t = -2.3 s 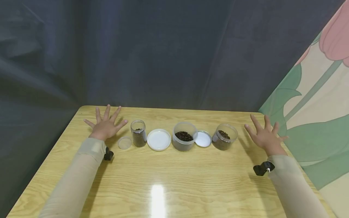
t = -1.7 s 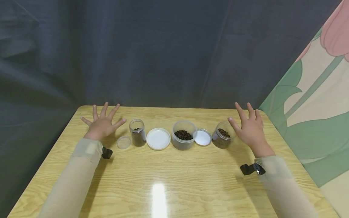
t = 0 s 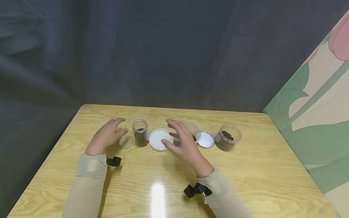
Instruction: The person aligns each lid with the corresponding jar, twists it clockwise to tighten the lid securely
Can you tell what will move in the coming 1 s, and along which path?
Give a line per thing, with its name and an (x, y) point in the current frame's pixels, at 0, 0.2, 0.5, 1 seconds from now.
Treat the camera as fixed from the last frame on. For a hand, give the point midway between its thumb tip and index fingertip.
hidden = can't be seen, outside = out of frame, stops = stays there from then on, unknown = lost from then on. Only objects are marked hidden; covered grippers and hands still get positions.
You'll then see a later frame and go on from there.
left hand: (130, 124) (131, 126) (133, 129) (136, 135)
right hand: (169, 130) (164, 132) (156, 135) (152, 133)

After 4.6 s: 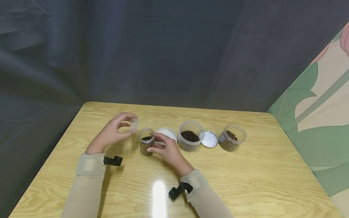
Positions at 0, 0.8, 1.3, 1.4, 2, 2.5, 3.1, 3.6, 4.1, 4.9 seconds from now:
small translucent plastic lid: (134, 125) (137, 128) (139, 129) (139, 130) (144, 133) (147, 135) stops
left hand: (140, 124) (143, 127) (143, 129) (144, 129) (145, 135) (146, 138) (149, 139) (149, 140) (149, 140) (148, 137)

